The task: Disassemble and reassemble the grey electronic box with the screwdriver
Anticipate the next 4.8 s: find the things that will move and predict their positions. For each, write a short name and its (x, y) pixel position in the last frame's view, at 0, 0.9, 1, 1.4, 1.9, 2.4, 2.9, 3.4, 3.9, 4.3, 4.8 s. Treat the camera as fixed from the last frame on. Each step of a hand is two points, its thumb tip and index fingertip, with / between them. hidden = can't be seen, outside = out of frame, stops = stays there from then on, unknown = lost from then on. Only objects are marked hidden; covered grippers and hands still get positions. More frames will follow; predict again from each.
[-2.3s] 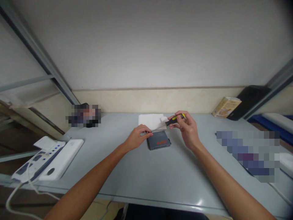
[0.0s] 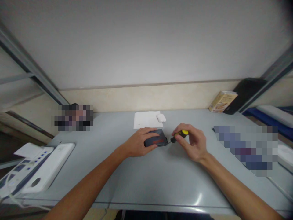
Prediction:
black and yellow screwdriver: (178, 137) (177, 138) (177, 137) (177, 137) (180, 135) (187, 122) (185, 122) (181, 119) (171, 113) stops
left hand: (156, 147)/(160, 136) (155, 147)/(160, 137) (155, 147)/(160, 136) (154, 147)/(161, 137) (156, 145)/(161, 137) (152, 134)/(157, 131) (155, 137)/(159, 131) (155, 137)/(160, 133) stops
right hand: (176, 135)/(176, 134) (174, 137)/(174, 136) (175, 136)/(175, 136) (175, 136)/(174, 135) (180, 131)/(181, 128) (195, 116)/(195, 111) (192, 116)/(193, 113) (185, 113)/(184, 104) (172, 110)/(172, 102) (175, 110)/(176, 98) (177, 111)/(176, 98)

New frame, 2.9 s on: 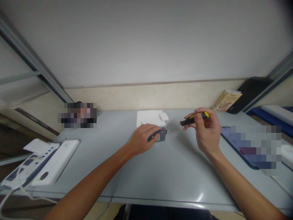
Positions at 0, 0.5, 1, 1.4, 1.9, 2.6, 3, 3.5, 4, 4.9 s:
black and yellow screwdriver: (189, 120) (185, 117) (176, 111) (177, 112) (177, 112) (180, 109) (177, 109) (173, 113) (170, 114) (174, 113)
left hand: (158, 135)/(162, 129) (158, 135)/(163, 131) (160, 135)/(164, 131) (160, 135)/(165, 132) (160, 135)/(163, 131) (160, 135)/(162, 129) (157, 129)/(158, 128) (142, 122)/(142, 122) (141, 121)/(144, 119) (154, 135)/(156, 130)
right hand: (196, 115)/(197, 111) (189, 112)/(188, 103) (176, 108)/(176, 101) (179, 108)/(180, 97) (181, 109)/(181, 97) (184, 107)/(187, 95) (180, 108)/(186, 97) (177, 109)/(181, 104) (173, 111)/(177, 107) (179, 108)/(182, 105)

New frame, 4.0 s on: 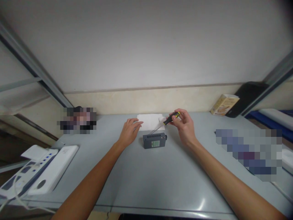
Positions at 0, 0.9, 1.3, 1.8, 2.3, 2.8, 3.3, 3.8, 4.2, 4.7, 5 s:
black and yellow screwdriver: (169, 120) (173, 118) (173, 123) (169, 138) (170, 131) (173, 121) (173, 121) (172, 123) (160, 141) (156, 146) (158, 146)
left hand: (140, 126)/(143, 123) (153, 141)/(156, 136) (151, 135)/(155, 134) (154, 147)/(158, 141) (157, 149)/(160, 142) (146, 130)/(147, 130) (143, 125)/(145, 124) (150, 140)/(154, 133) (150, 145)/(157, 139) (144, 157)/(155, 142) (149, 156)/(156, 141)
right hand: (172, 117)/(176, 112) (177, 113)/(180, 110) (174, 119)/(176, 114) (166, 134)/(167, 132) (170, 126)/(172, 122) (176, 116)/(181, 113) (177, 115)/(180, 112) (175, 117)/(177, 114) (160, 142)/(161, 138) (161, 149)/(160, 147) (163, 147)/(163, 146)

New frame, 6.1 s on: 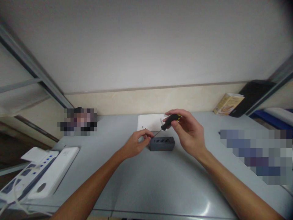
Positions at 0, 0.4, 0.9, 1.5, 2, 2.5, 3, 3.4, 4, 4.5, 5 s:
black and yellow screwdriver: (168, 123) (159, 120) (162, 119) (165, 118) (180, 115) (180, 114) (181, 128) (178, 131) (176, 132) (192, 128) (177, 119)
grey box cover with red lettering: hidden hidden hidden hidden hidden hidden hidden (164, 141) (163, 142) (183, 138) (178, 140)
left hand: (151, 137)/(153, 138) (151, 137)/(153, 138) (152, 137)/(153, 139) (152, 137)/(152, 137) (142, 125)/(143, 124) (143, 124)/(145, 122) (158, 145)/(161, 135) (156, 137)/(157, 135) (161, 158)/(163, 135) (155, 153)/(161, 137) (161, 150)/(162, 135)
right hand: (172, 123)/(170, 114) (163, 114)/(157, 108) (163, 119)/(161, 108) (167, 117)/(168, 106) (183, 110)/(187, 105) (184, 109)/(187, 104) (174, 131)/(177, 133) (168, 137)/(174, 135) (170, 141)/(174, 137) (188, 135)/(190, 130) (172, 116)/(180, 112)

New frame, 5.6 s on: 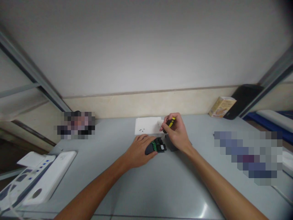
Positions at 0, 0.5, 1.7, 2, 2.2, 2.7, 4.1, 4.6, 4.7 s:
black and yellow screwdriver: (168, 125) (168, 126) (165, 128) stops
right hand: (162, 123)/(169, 121) (161, 124)/(167, 121) (168, 122)/(161, 121) (168, 121)/(163, 119) (170, 119)/(163, 120) (168, 121)/(163, 125) (170, 119)/(166, 124) (168, 120)/(165, 123) (168, 119)/(164, 119)

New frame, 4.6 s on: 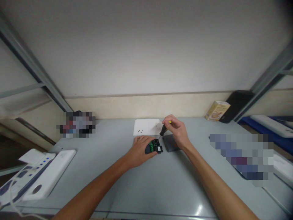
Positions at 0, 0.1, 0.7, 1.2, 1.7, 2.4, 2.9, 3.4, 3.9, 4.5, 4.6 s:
right hand: (165, 122)/(162, 124) (165, 121)/(161, 121) (166, 119)/(160, 121) (166, 119)/(160, 120) (165, 119)/(159, 120) (165, 120)/(158, 119) (164, 119)/(159, 119) (165, 122)/(160, 122) (164, 122)/(161, 124) stops

